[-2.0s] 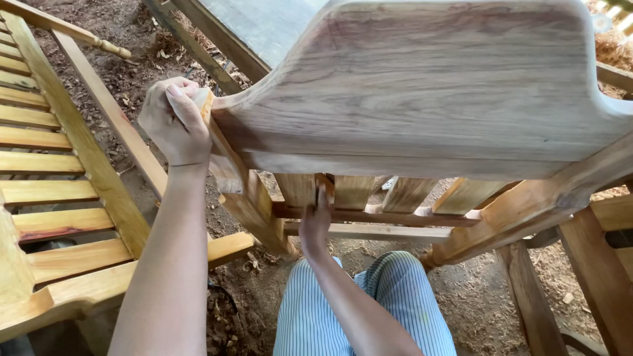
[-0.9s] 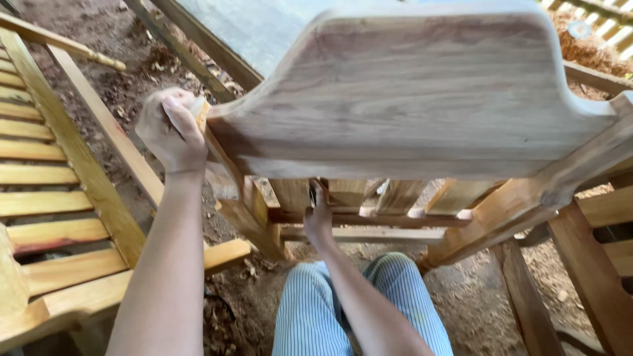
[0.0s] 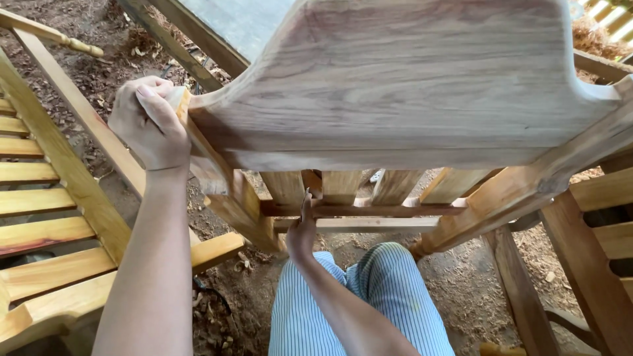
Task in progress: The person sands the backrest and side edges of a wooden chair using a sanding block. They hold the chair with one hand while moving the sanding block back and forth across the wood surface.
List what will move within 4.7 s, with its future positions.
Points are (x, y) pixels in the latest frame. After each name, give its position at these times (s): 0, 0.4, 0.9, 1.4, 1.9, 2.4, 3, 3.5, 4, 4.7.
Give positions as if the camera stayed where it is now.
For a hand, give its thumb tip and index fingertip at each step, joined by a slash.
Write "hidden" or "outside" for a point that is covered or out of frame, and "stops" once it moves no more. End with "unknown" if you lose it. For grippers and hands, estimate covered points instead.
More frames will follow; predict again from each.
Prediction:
dark gray sanding block: (305, 205) (307, 206) (307, 206) (304, 192) (298, 186) (299, 192) (306, 202) (306, 203) (305, 192) (305, 203)
right hand: (303, 219)/(309, 192) (304, 221)/(310, 195) (304, 223)/(310, 198) (298, 198)/(302, 172) (296, 200)/(304, 171) (290, 196)/(300, 170) (304, 219)/(308, 190) (302, 218)/(306, 195) (298, 208)/(305, 176) (303, 216)/(302, 192)

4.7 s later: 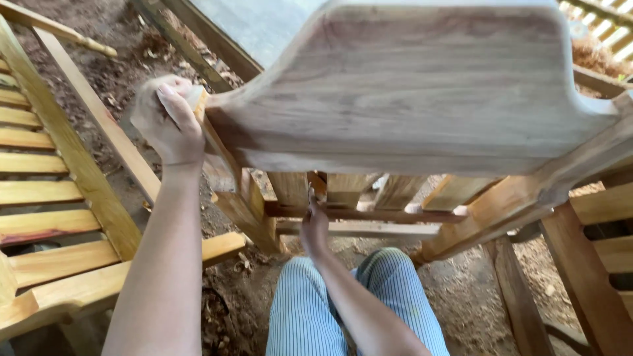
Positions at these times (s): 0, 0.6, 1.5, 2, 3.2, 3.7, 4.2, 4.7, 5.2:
dark gray sanding block: (311, 201) (326, 214) (357, 259) (335, 242) (307, 188) (306, 191) (309, 201) (308, 217) (270, 237)
left hand: (161, 88)/(179, 92) (169, 87)/(184, 90) (304, 227)/(310, 204) (303, 216)/(302, 205) (277, 196)/(269, 168) (276, 206)/(266, 184) (275, 217)/(268, 191) (293, 226)/(283, 208) (273, 243)/(268, 227)
right hand: (308, 213)/(308, 189) (324, 225)/(324, 201) (359, 268)/(357, 250) (332, 250)/(332, 232) (300, 208)/(311, 175) (300, 191)/(309, 169) (303, 219)/(314, 192) (309, 236)/(309, 209) (287, 197)/(317, 169)

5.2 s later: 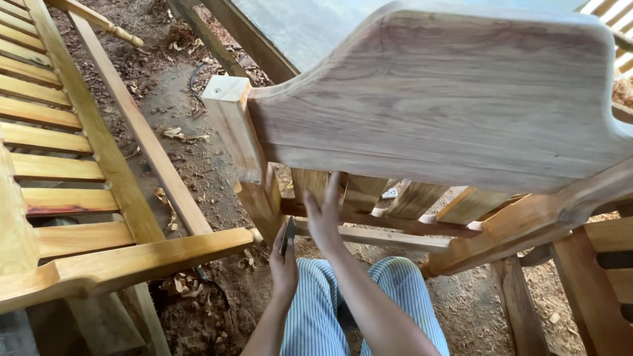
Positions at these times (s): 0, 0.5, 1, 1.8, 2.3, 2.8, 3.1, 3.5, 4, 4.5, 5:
dark gray sanding block: (288, 235) (286, 223) (291, 184) (291, 197) (290, 181) (294, 186) (291, 198) (291, 199) (294, 194) (292, 186) (296, 181)
left hand: (291, 241)/(286, 226) (290, 232)/(284, 209) (298, 178)/(288, 171) (297, 196)/(303, 198) (299, 174)/(291, 157) (300, 178)/(303, 194) (299, 194)/(303, 197) (299, 202)/(305, 210) (299, 189)/(293, 177) (297, 183)/(290, 169) (304, 192)/(295, 167)
right hand: (312, 195)/(340, 172) (326, 218)/(331, 194) outside outside/(520, 10) outside outside/(536, 6) outside/(536, 12) outside/(529, 6) outside outside outside

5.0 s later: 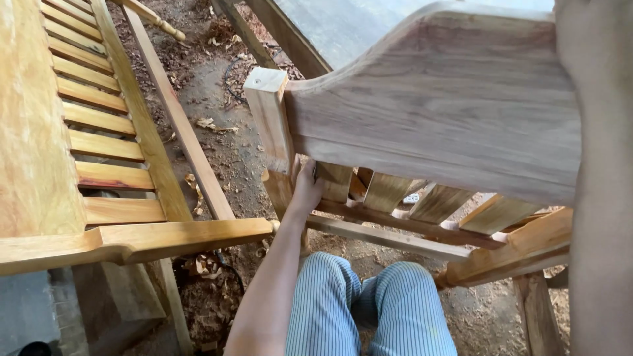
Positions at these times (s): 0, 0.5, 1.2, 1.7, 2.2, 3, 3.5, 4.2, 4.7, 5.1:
dark gray sanding block: (315, 172) (315, 202) (309, 174) (312, 165) (306, 171) (311, 178) (311, 192) (313, 204) (310, 187) (326, 182)
left hand: (321, 183)/(314, 158) (320, 207)/(317, 182) (312, 188)/(309, 158) (314, 170)/(314, 151) (308, 184)/(309, 160) (317, 190)/(315, 165) (314, 201)/(311, 175) (315, 200)/(313, 181) (330, 203)/(312, 174) (362, 186)/(321, 171)
right hand: (566, 0)/(566, 1) outside/(563, 8) outside/(572, 17) outside/(590, 10) outside/(586, 11) outside outside/(584, 1) outside/(583, 9) outside/(575, 17) (574, 1)/(572, 30)

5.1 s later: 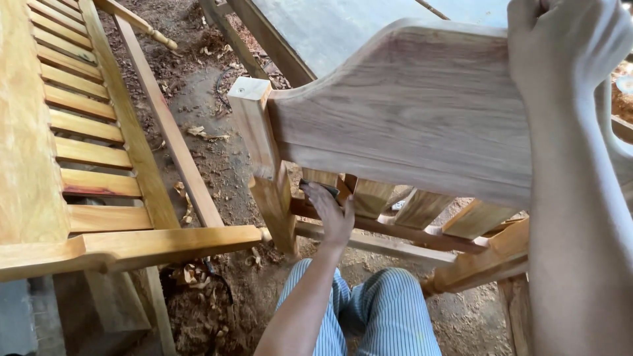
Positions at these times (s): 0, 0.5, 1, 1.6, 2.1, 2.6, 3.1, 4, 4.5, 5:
dark gray sanding block: (318, 190) (325, 196) (319, 182) (324, 202) (315, 189) (321, 179) (309, 180) (312, 201) (311, 191) (313, 182)
left hand: (352, 193)/(312, 179) (340, 203)/(313, 188) (344, 194)/(314, 177) (349, 208)/(316, 192) (354, 187)/(312, 176) (347, 179)/(305, 173) (338, 179)/(297, 171) (299, 207)/(298, 204) (314, 189)/(304, 183) (312, 180)/(298, 176)
right hand: (543, 19)/(542, 46) (548, 20)/(544, 47) (553, 19)/(551, 47) (543, 4)/(550, 50) (557, 11)/(552, 49) (551, 13)/(545, 50) (542, 16)/(543, 54) (547, 9)/(539, 34) (547, 9)/(537, 32) (545, 15)/(535, 41)

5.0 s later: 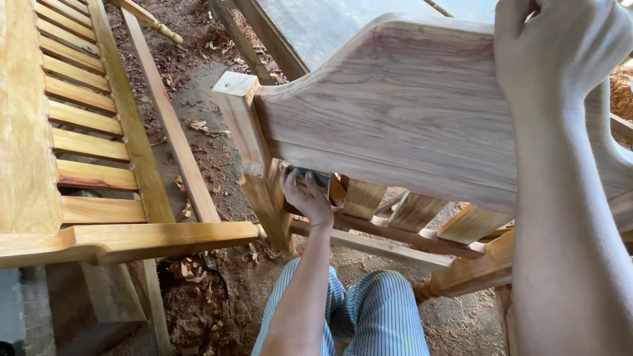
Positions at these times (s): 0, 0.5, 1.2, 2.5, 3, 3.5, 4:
left hand: (308, 174)/(294, 170) (334, 179)/(301, 167) (322, 166)/(292, 160) (327, 170)/(296, 163) (335, 176)/(302, 166) (335, 187)/(304, 177) (325, 180)/(298, 169)

